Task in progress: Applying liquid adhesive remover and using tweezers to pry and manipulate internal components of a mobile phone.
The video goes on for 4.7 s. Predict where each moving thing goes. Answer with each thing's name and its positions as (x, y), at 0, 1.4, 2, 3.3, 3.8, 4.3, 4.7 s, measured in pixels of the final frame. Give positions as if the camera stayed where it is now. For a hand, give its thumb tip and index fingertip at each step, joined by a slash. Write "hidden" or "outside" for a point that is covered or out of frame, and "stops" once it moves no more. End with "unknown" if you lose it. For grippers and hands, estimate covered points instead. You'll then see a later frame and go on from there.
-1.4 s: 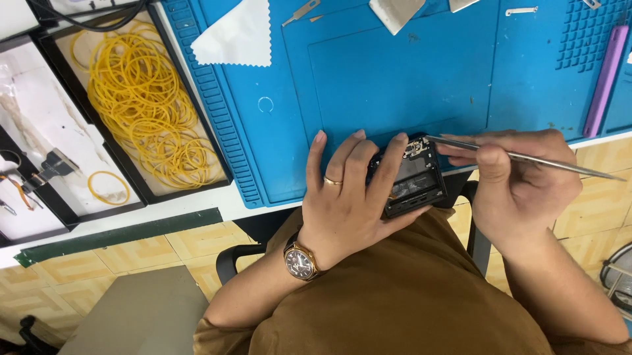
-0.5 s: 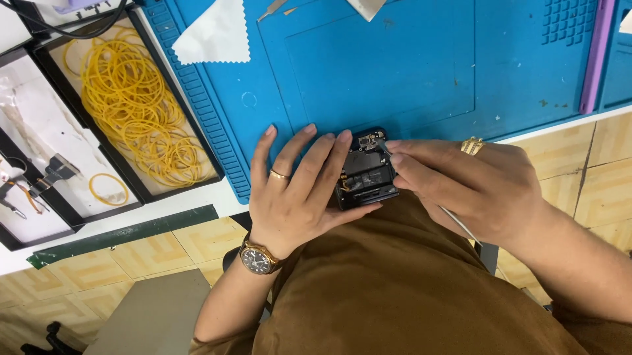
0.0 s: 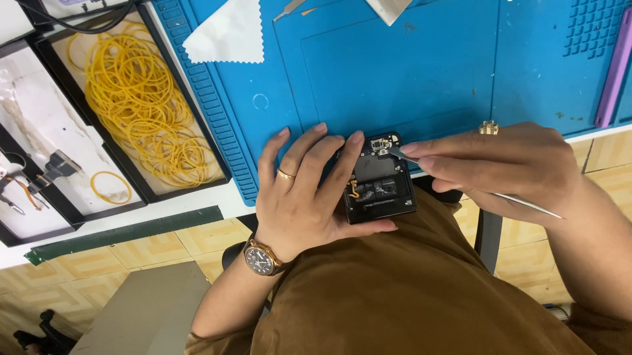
metal tweezers: (474, 184) (447, 202) (447, 195) (461, 185) (455, 192) (441, 204) (456, 194)
left hand: (402, 231)/(359, 138) (398, 239)/(358, 151) (399, 239)/(359, 151) (398, 238)/(354, 149) (398, 237)/(353, 145) (398, 240)/(355, 150) (398, 239)/(355, 151)
right hand: (443, 171)/(427, 171) (415, 189)/(417, 186) (415, 186)/(418, 184) (416, 175)/(416, 176) (413, 178)/(414, 179) (407, 191)/(409, 184) (419, 176)/(416, 182)

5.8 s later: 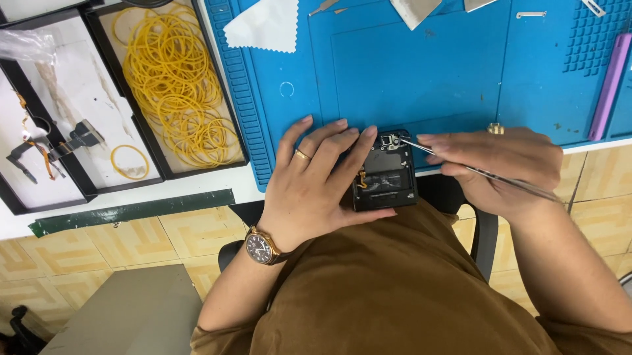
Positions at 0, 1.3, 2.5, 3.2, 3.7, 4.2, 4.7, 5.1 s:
opened black phone: (382, 171) (378, 157) stops
metal tweezers: (480, 172) (430, 203) (426, 200) (425, 197) (490, 183) (480, 179) (472, 180) (470, 179)
black and orange flex cable: (51, 150) (51, 150) (51, 150) (51, 150) (51, 150) (49, 156) (55, 156) (24, 167)
small black camera module: hidden (377, 124) (93, 162) outside (61, 172) stops
left hand: (400, 214)/(372, 133) (395, 145)/(392, 131) (37, 202)/(44, 201) outside (356, 217)/(325, 153) (24, 181)/outside (35, 180)/(3, 159) (5, 184)/outside
right hand: (437, 168)/(436, 153) (396, 192)/(399, 163) (405, 183)/(395, 155) (405, 180)/(396, 151) (470, 191)/(446, 142) (457, 182)/(438, 145) (444, 174)/(435, 143) (442, 169)/(434, 143)

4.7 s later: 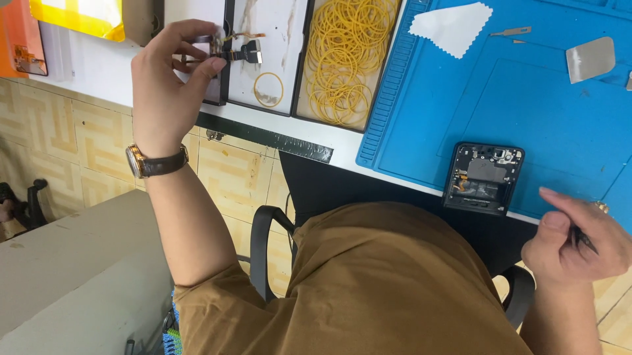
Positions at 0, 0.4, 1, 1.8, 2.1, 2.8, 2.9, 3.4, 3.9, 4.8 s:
opened black phone: (483, 178) (483, 178) (483, 178) (485, 176) (483, 177) (482, 176) (486, 179) (495, 182) (492, 184) (481, 193)
metal tweezers: (577, 235) (576, 233) (581, 227) outside outside outside outside outside (592, 224) outside
black and orange flex cable: (219, 55) (193, 53) (205, 54) stops
left hand: (215, 63)/(213, 34) (194, 55)/(180, 30) (165, 62)/(172, 52) (486, 217)/(500, 149) (487, 207)/(495, 135) (513, 239)/(517, 147) (530, 231)/(523, 144) (493, 209)/(533, 156) (499, 207)/(519, 163) (489, 228)/(531, 157)
right hand: (552, 217)/(547, 190) (554, 212)/(547, 189) (560, 214)/(550, 185) outside/(616, 179) outside outside outside (598, 213)/(605, 198) (559, 192)/(569, 191) outside/(611, 226)

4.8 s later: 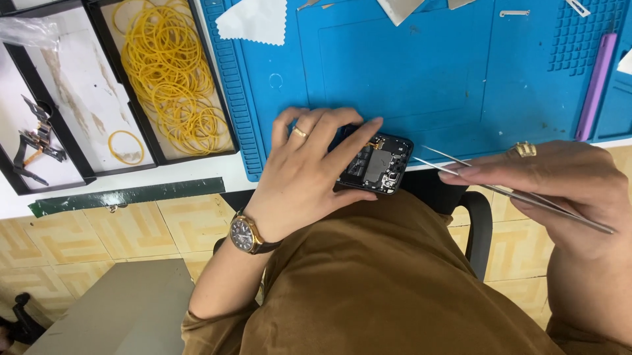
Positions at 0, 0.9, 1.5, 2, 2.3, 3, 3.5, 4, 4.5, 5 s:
metal tweezers: (513, 191) (462, 153) (461, 156) (463, 142) (464, 142) (463, 149) (460, 149) (460, 147) (461, 148) (476, 149)
left hand: (380, 199)/(374, 123) (394, 194)/(379, 127) (391, 196)/(379, 127) (392, 196)/(380, 127) (394, 206)/(382, 131) (393, 195)/(377, 122) (389, 196)/(378, 125) (390, 196)/(376, 126) (396, 200)/(378, 127) (395, 202)/(377, 125)
right hand: (505, 191)/(457, 166) (440, 152)/(444, 151) (439, 151)/(452, 165) (437, 147)/(443, 155) (436, 145)/(449, 157) (436, 148)/(436, 134) (436, 146)/(434, 139) (437, 141)/(434, 143) (436, 141)/(435, 141) (454, 147)/(447, 144)

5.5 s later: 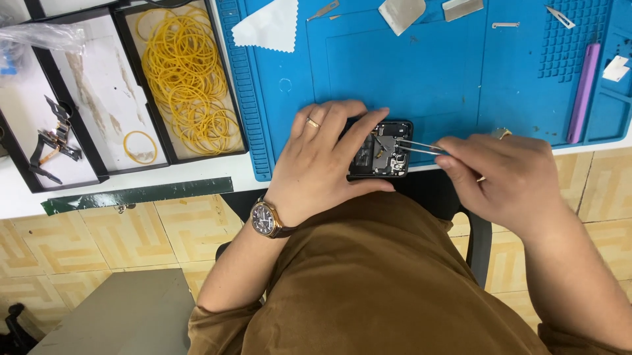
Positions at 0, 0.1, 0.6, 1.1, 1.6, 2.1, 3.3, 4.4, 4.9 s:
opened black phone: (377, 149) (376, 149) (377, 149) (377, 149) (377, 149) (379, 149) (377, 147) (388, 162) (382, 158)
metal tweezers: (471, 157) (467, 165) (454, 177) (502, 171) (461, 164) (439, 150) (435, 130) (528, 170) (497, 152)
thin small metal strip: (380, 145) (380, 145) (375, 160) hidden hidden hidden hidden hidden hidden
left hand: (398, 190)/(383, 112) (400, 207)/(382, 106) (374, 159)/(371, 153) (12, 161)/(19, 167) (225, 143)/(204, 119) (369, 177)/(360, 138) (373, 182)/(344, 126) (360, 160)/(366, 160) (371, 183)/(361, 148)
right hand: (446, 155)/(441, 151) (434, 161)/(435, 153) (425, 169)/(443, 178) (468, 170)/(468, 148) (430, 157)/(426, 144) (410, 143)/(410, 135) (411, 134)/(413, 126) (529, 184)/(509, 164) (459, 150)/(461, 140)

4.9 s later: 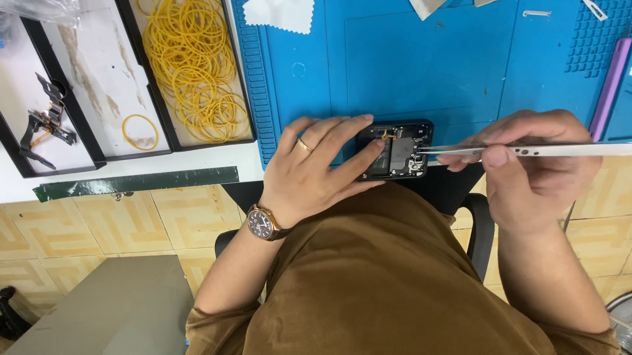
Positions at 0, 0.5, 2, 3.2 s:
opened black phone: (394, 151) (394, 151) (388, 160) (378, 165)
metal tweezers: (528, 151) (484, 140) (460, 109) (445, 125)
left hand: (388, 178)/(379, 141) (392, 166)/(383, 121) (375, 122)/(387, 109) (361, 148)/(365, 140)
right hand: (487, 147)/(488, 136) (449, 138)/(452, 121) (413, 117)/(416, 99) (401, 130)/(398, 115)

